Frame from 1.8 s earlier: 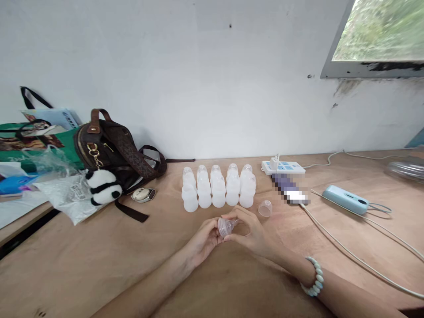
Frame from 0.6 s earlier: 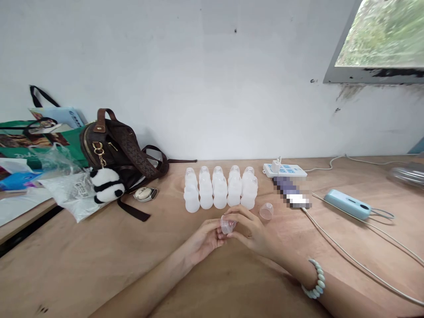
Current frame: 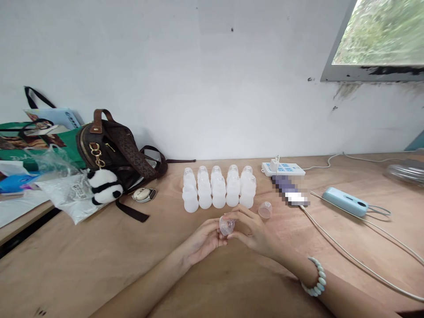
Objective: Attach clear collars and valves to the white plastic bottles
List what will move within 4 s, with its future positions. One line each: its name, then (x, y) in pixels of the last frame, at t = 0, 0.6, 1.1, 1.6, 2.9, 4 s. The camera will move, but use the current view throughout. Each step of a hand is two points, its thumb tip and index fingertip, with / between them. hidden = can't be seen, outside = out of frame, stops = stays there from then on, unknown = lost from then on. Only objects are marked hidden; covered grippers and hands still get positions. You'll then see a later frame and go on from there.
clear silicone nipple: (229, 226) (223, 225) (216, 236) (213, 238) stops
clear screw collar: (225, 226) (229, 221) (239, 225) (241, 229) stops
white plastic bottle: (189, 181) (189, 181) (189, 181) (189, 181) (169, 175) (222, 237)
clear dome cap: (188, 172) (188, 172) (188, 172) (188, 172) (174, 162) (254, 218)
left hand: (229, 225)/(229, 227) (226, 224)/(225, 228) (214, 234)/(218, 237) (211, 233)/(227, 239) (180, 179)/(188, 164) (233, 254)/(233, 236)
right hand: (228, 233)/(222, 221) (229, 231)/(228, 216) (243, 230)/(237, 226) (237, 235)/(236, 232) (239, 216)/(238, 224) (250, 211)/(251, 213)

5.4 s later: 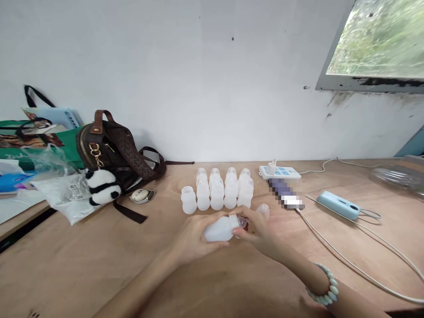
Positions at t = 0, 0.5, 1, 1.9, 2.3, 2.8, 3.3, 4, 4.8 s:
white plastic bottle: (219, 230) (219, 227) (194, 215) (188, 199) stops
clear screw collar: (235, 223) (233, 222) (242, 211) (241, 215) (237, 219) (230, 228) (228, 232) (229, 239) (245, 220)
clear silicone nipple: (242, 222) (240, 222) (251, 211) (248, 215) (244, 219) (239, 228) (234, 231) (236, 238) (229, 232)
left hand: (227, 242)/(229, 216) (220, 237)/(224, 211) (200, 223)/(195, 210) (194, 206)/(182, 198) (198, 208)/(196, 208) (232, 224)/(238, 233) (235, 230)/(242, 237) (238, 238)/(236, 249) (227, 232)/(226, 240)
right hand: (231, 227)/(229, 221) (231, 231)/(226, 212) (242, 219)/(235, 205) (239, 222)/(236, 210) (235, 227)/(236, 215) (236, 235)/(233, 226) (238, 238)/(229, 231) (231, 252)/(228, 233) (253, 225)/(242, 218)

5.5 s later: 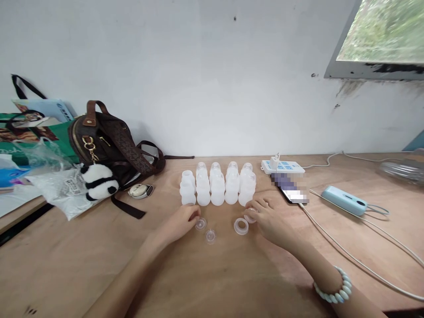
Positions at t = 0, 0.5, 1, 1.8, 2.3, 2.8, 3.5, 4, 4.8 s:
clear screw collar: (241, 226) (240, 227) (241, 234) stops
clear screw collar: (250, 216) (249, 221) hidden hidden (246, 224) hidden hidden (249, 224) (249, 224)
clear silicone nipple: (201, 223) (199, 226) (198, 233) (199, 241) stops
white plastic bottle: (203, 193) (203, 193) (203, 193) (203, 193) (204, 189) (212, 224) (221, 246) (218, 212) (220, 226)
clear dome cap: (202, 175) (202, 175) (202, 175) (202, 175) (203, 175) (246, 229) (258, 228) (275, 192) (265, 205)
clear screw collar: hidden hidden hidden hidden hidden hidden (244, 232) (233, 205) (236, 226)
clear silicone nipple: hidden hidden hidden hidden hidden hidden (253, 229) (240, 202) (246, 227)
left hand: (195, 219)/(197, 223) (193, 222)/(206, 228) (193, 226)/(204, 233) (202, 209)/(212, 211) (208, 187)/(204, 173) (237, 233)/(249, 223) (240, 256)/(233, 249) (223, 215)/(218, 200) (223, 232)/(223, 212)
right hand: (263, 220)/(245, 218) (256, 226)/(245, 229) (257, 232)/(248, 237) (255, 232)/(246, 237) (254, 221)/(247, 225) (240, 234)/(239, 216) (254, 228)/(253, 227) (279, 189)/(281, 196) (234, 237)/(234, 221)

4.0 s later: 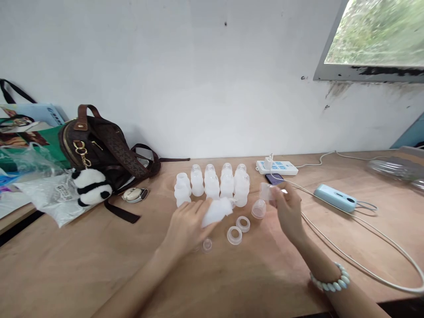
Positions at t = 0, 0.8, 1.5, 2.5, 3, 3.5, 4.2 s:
white plastic bottle: (211, 214) (213, 227) (212, 232) (209, 230) (203, 240) (211, 226) (199, 209)
clear dome cap: (267, 192) (257, 205) stops
clear screw collar: (227, 206) (230, 227) (229, 229) (229, 228) (227, 233) (231, 224) (236, 218)
clear silicone nipple: (234, 202) (239, 227) (238, 229) (237, 226) (238, 232) (239, 223) (243, 219)
left hand: (217, 216)/(212, 202) (217, 233)/(217, 213) (218, 235)/(218, 216) (221, 246)/(220, 221) (214, 246)/(215, 244) (219, 235)/(217, 213) (205, 214)/(202, 205)
right hand: (271, 189)/(273, 196) (228, 237)/(228, 222) (230, 238)/(226, 221) (239, 230)/(225, 234) (238, 236)/(223, 240) (234, 226)/(231, 208) (235, 224)/(233, 213)

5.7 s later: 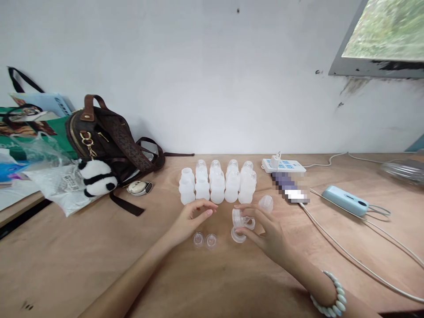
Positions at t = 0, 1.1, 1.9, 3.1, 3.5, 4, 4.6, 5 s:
clear screw collar: (237, 218) (231, 237) (233, 216) (239, 216) stops
clear silicone nipple: (246, 219) (240, 235) (204, 220) (202, 230) stops
white plastic bottle: (201, 173) (201, 173) (201, 173) (202, 170) (200, 165) (216, 221) (191, 204) (207, 207)
clear dome cap: (201, 164) (201, 164) (201, 164) (201, 161) (235, 151) (256, 211) (266, 203) (266, 205)
clear screw collar: hidden hidden hidden hidden (224, 157) (243, 214) (216, 191) (230, 199)
clear silicone nipple: hidden hidden hidden hidden (233, 154) (253, 212) (224, 187) (238, 196)
left hand: (215, 211)/(219, 211) (233, 236)/(226, 245) (193, 213)/(203, 217) (194, 208)/(207, 209) (205, 208)/(184, 182) (222, 232)/(218, 213) (190, 203)/(186, 198) (207, 211)/(202, 200)
right hand: (238, 228)/(239, 220) (231, 253)/(227, 229) (243, 220)/(226, 214) (194, 165)/(201, 163) (228, 150)/(230, 155) (247, 201)/(253, 214) (272, 198)/(271, 195) (264, 189)/(259, 188)

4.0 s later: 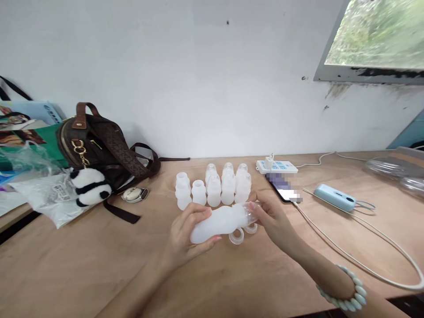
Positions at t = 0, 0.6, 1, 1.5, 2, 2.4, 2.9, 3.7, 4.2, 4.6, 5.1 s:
white plastic bottle: (199, 193) (199, 193) (199, 193) (199, 193) (199, 193) (199, 193) (199, 193) (199, 193) (199, 181) (197, 177) (197, 177)
white plastic bottle: (213, 224) (188, 208) (203, 211) (212, 226) (204, 222) (211, 221) (194, 203) (198, 209) (201, 200) (199, 194) (199, 194)
clear dome cap: (250, 213) (262, 204) stops
clear screw collar: (239, 216) (212, 195) (226, 202) (232, 217) (228, 219) (233, 214) (242, 204) (237, 207) (235, 208) (232, 210) (217, 231)
clear silicone nipple: (248, 214) (220, 190) (233, 199) (239, 215) (237, 218) (240, 212) (248, 206) (244, 207) (243, 208) (240, 208) (226, 230)
left hand: (220, 235)/(215, 217) (187, 208)/(183, 203) (205, 215)/(199, 204) (216, 237)/(212, 223) (201, 218)/(201, 213) (217, 235)/(210, 215) (200, 209)/(199, 199) (178, 220)/(189, 226) (186, 222)/(207, 211) (195, 219)/(210, 207) (219, 226)/(225, 233)
right hand: (242, 203)/(249, 216) (267, 199)/(266, 196) (259, 190)/(254, 190) (231, 212)/(234, 220) (228, 231)/(229, 200) (231, 217)/(229, 209) (243, 210)/(240, 203) (238, 212)/(234, 205) (237, 212)/(233, 205) (234, 216)/(234, 205) (226, 238)/(219, 234)

